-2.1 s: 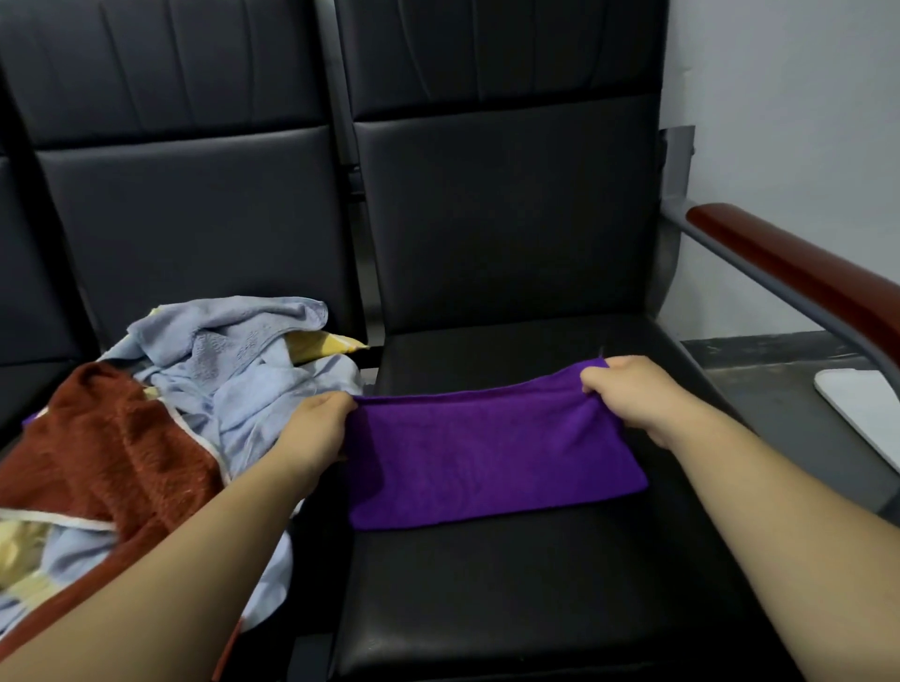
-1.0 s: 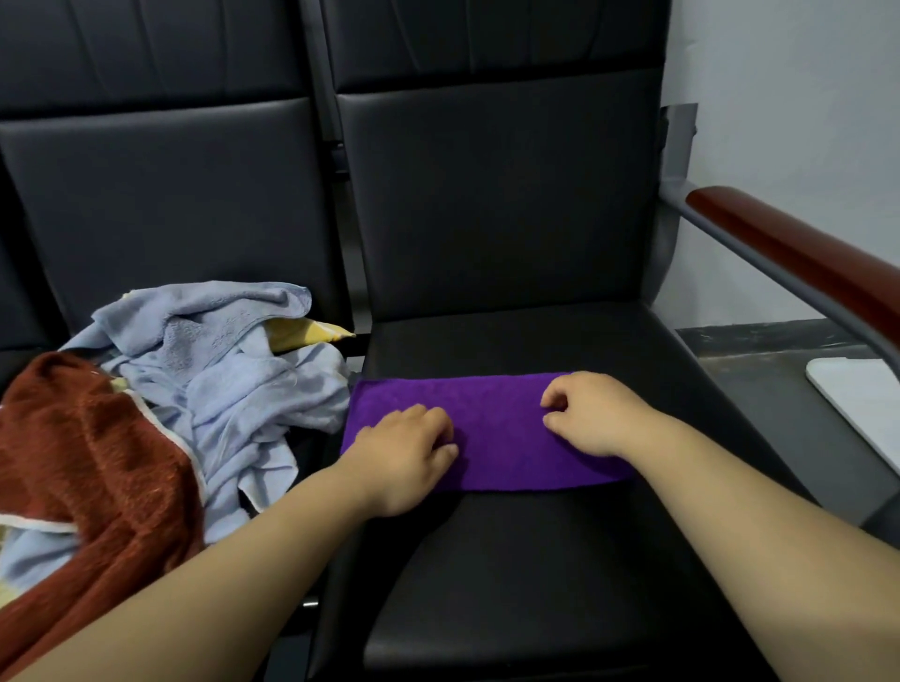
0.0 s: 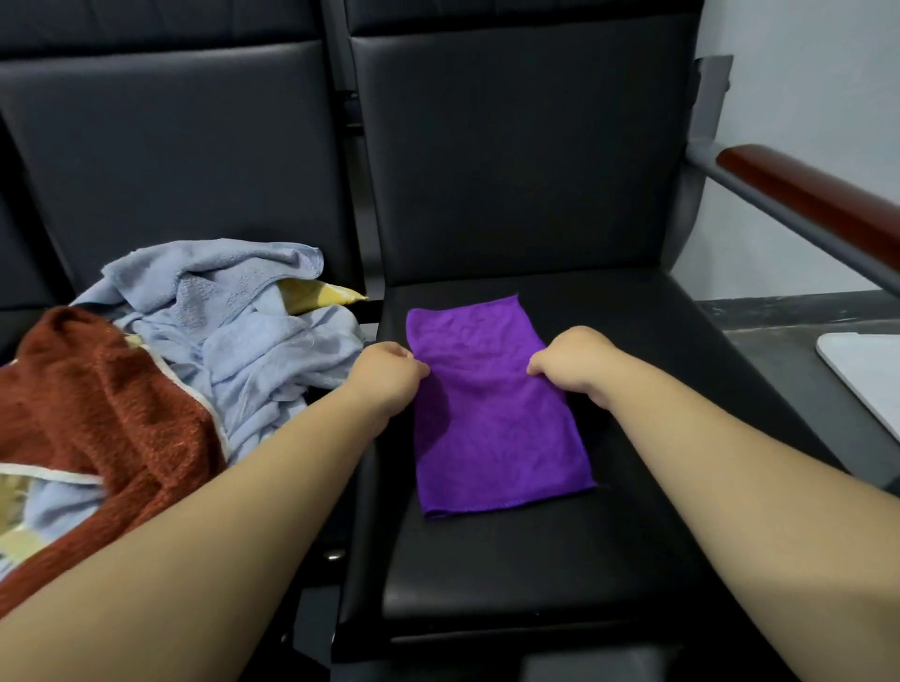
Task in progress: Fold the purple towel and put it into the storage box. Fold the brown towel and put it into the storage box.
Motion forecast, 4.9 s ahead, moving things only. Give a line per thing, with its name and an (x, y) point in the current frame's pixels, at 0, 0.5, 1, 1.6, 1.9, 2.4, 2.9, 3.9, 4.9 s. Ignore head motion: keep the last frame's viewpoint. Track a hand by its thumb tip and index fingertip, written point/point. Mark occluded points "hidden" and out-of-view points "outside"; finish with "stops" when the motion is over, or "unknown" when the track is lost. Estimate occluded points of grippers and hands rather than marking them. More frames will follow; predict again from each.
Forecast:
purple towel: (489, 408) (486, 365) (493, 391) (516, 398) (515, 368) (895, 379) outside hidden hidden
rust-brown towel with orange trim: (105, 422) (105, 422) (105, 422) (105, 422) (105, 422) hidden hidden hidden (73, 461)
left hand: (423, 373)/(418, 378) (411, 329)/(414, 310) (430, 299)/(443, 291) (435, 340)/(448, 357) (448, 335)/(453, 318) (758, 284)/(787, 260) outside (699, 407)/(711, 364) (79, 390)/(87, 336)
right hand: (531, 369)/(545, 376) (536, 345)/(526, 311) (539, 378)/(520, 372) (505, 360)/(488, 359) (532, 323)/(523, 307) outside outside (807, 416)/(826, 406) (137, 403)/(153, 401)

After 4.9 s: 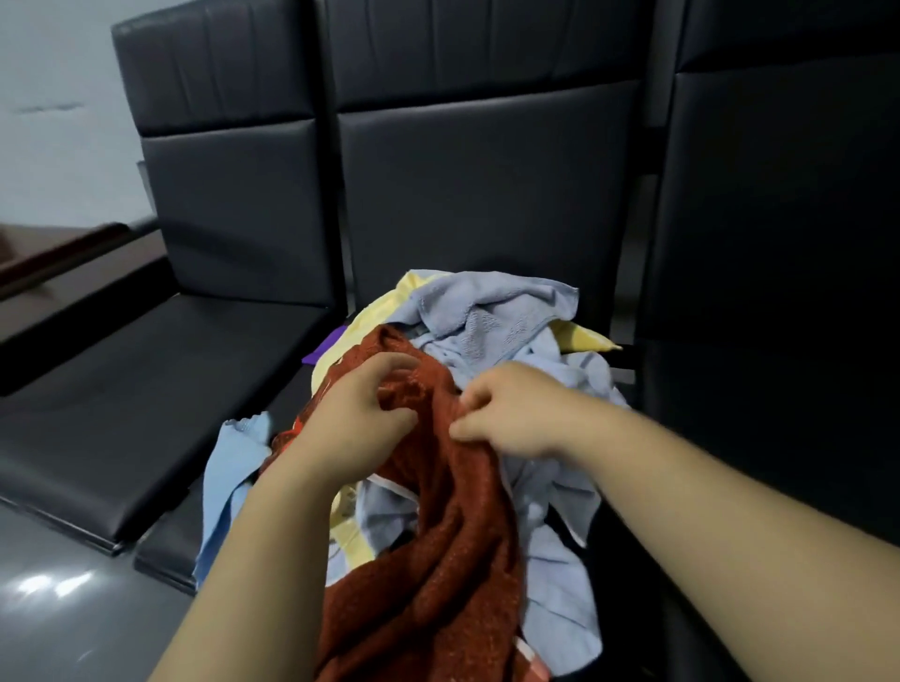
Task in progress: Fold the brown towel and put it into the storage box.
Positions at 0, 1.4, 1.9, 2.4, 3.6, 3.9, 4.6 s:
rust-brown towel with orange trim: (429, 492) (509, 364) (538, 380) outside outside outside outside
left hand: (413, 413)/(423, 364) (485, 399)/(495, 383) (518, 371)/(514, 343) (808, 347)/(813, 321) (766, 516)/(763, 509) (696, 457)/(767, 469) (726, 419)/(723, 421)
right hand: (455, 436)/(470, 438) (571, 284)/(568, 280) (565, 320)/(571, 302) outside outside outside outside

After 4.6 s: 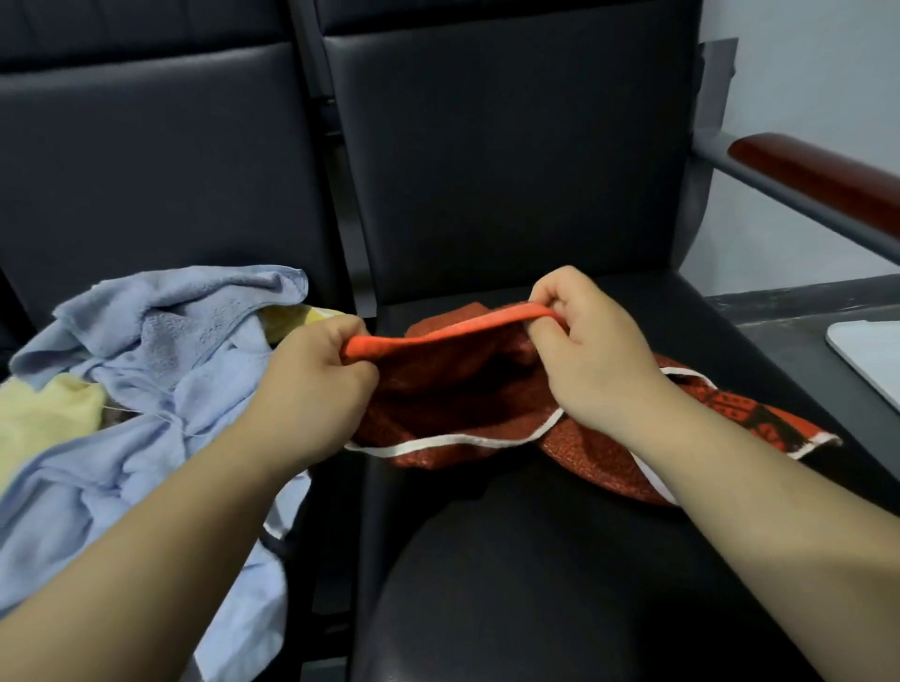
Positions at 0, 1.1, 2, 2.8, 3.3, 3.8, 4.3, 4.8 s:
rust-brown towel with orange trim: (513, 394) (505, 402) (514, 421) (507, 407) (517, 395) (507, 397) stops
left hand: (365, 369)/(362, 372) (423, 395)/(408, 370) (436, 409)/(419, 389) (416, 408)/(421, 392) (415, 366)/(406, 359) (400, 373)/(400, 365) (411, 370)/(411, 366) (409, 404)/(413, 394)
right hand: (534, 314)/(528, 322) (514, 340)/(531, 339) (527, 362)/(522, 351) (523, 339)/(515, 303) (520, 361)/(510, 320) (535, 387)/(515, 344) (532, 369)/(514, 331) (526, 352)/(519, 332)

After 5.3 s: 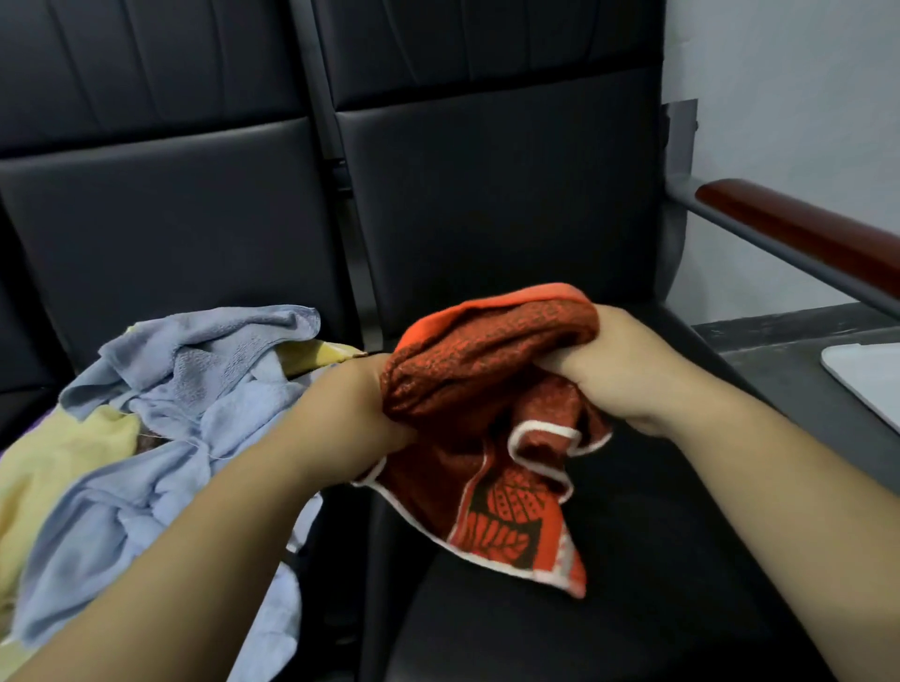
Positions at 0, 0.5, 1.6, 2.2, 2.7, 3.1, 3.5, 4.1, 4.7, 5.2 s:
rust-brown towel with orange trim: (485, 415) (477, 434) (510, 442) (520, 509) (530, 516) (529, 523) (529, 520) (529, 519) (526, 518) (520, 527)
left hand: (415, 428)/(417, 401) (420, 438)/(411, 386) (420, 502)/(429, 474) (421, 426)/(396, 444) (404, 398)/(391, 406) (412, 405)/(407, 414) (407, 407)/(402, 415) (405, 406)/(392, 413) (407, 409)/(391, 410) (395, 411)/(385, 416)
right hand: (527, 355)/(520, 343) (529, 371)/(524, 357) (613, 465)/(601, 448) (591, 414)/(597, 423) (611, 381)/(603, 373) (590, 377)/(574, 354) (614, 370)/(623, 393) (606, 380)/(618, 388) (609, 368)/(622, 381) (605, 398)/(620, 390)

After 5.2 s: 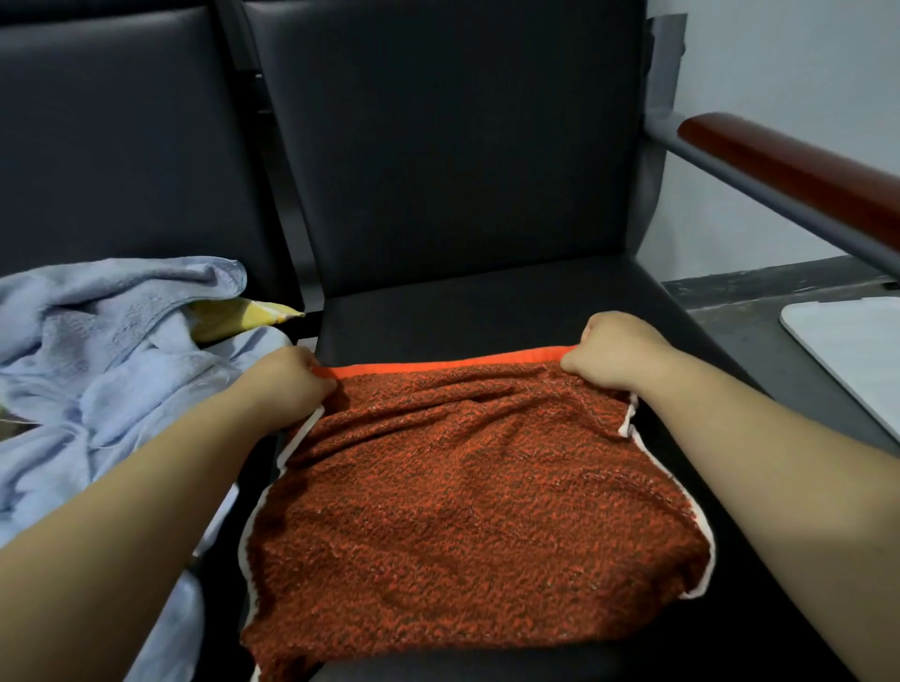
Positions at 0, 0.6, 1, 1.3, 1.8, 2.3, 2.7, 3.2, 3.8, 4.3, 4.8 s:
rust-brown towel with orange trim: (471, 506) (407, 192) (473, 319) (506, 552) (503, 519) (520, 533) (466, 439) (482, 421) (466, 538) (452, 481) (456, 470)
left hand: (332, 381)/(321, 387) (157, 92)/(168, 89) (231, 323)/(234, 325) (291, 451)/(287, 457) (310, 432)/(305, 450) (415, 451)/(404, 428) (409, 413)/(396, 361) (411, 564)/(451, 487) (376, 442)/(369, 443) (358, 387)/(362, 395) (373, 388)/(373, 395)
right hand: (568, 364)/(584, 354) (621, 74)/(610, 73) (662, 261)/(660, 286) (656, 402)/(649, 406) (636, 399)/(648, 416) (568, 438)/(575, 427) (519, 472)/(531, 466) (514, 547)/(500, 487) (530, 448)/(522, 448) (491, 389)/(511, 418) (480, 365)/(484, 370)

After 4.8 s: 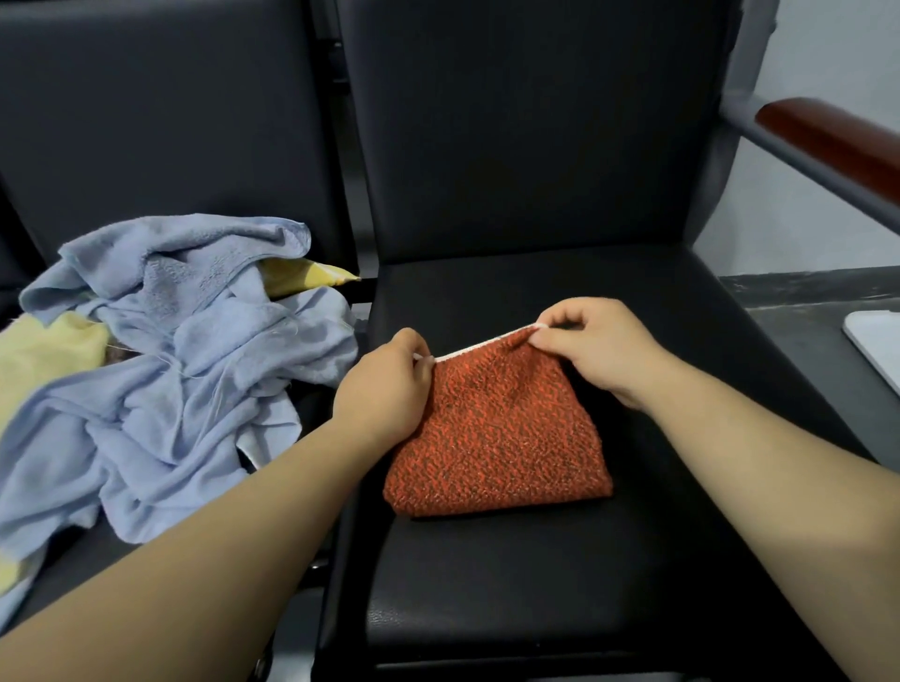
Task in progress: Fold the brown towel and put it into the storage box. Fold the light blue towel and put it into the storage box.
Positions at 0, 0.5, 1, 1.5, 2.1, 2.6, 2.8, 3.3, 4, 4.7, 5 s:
rust-brown towel with orange trim: (499, 429) (499, 424) (497, 430) (595, 350) outside outside outside hidden hidden hidden hidden
light blue towel: (155, 429) (155, 429) (155, 429) (155, 429) (155, 429) (155, 429) (155, 429) (155, 429) (155, 429) (153, 427) (186, 406)
left hand: (425, 350)/(424, 356) (431, 345)/(416, 358) (425, 336)/(397, 339) (498, 293)/(488, 302) outside outside outside (352, 361)/(342, 351) (124, 377)/(115, 339) (61, 296)/(61, 286) (164, 384)/(181, 335)
right hand: (528, 337)/(531, 342) (537, 328)/(518, 332) (541, 307)/(566, 327) (634, 278)/(638, 290) outside outside outside (445, 367)/(451, 348) (226, 336)/(245, 317) (217, 404)/(225, 390) (182, 258)/(163, 258)

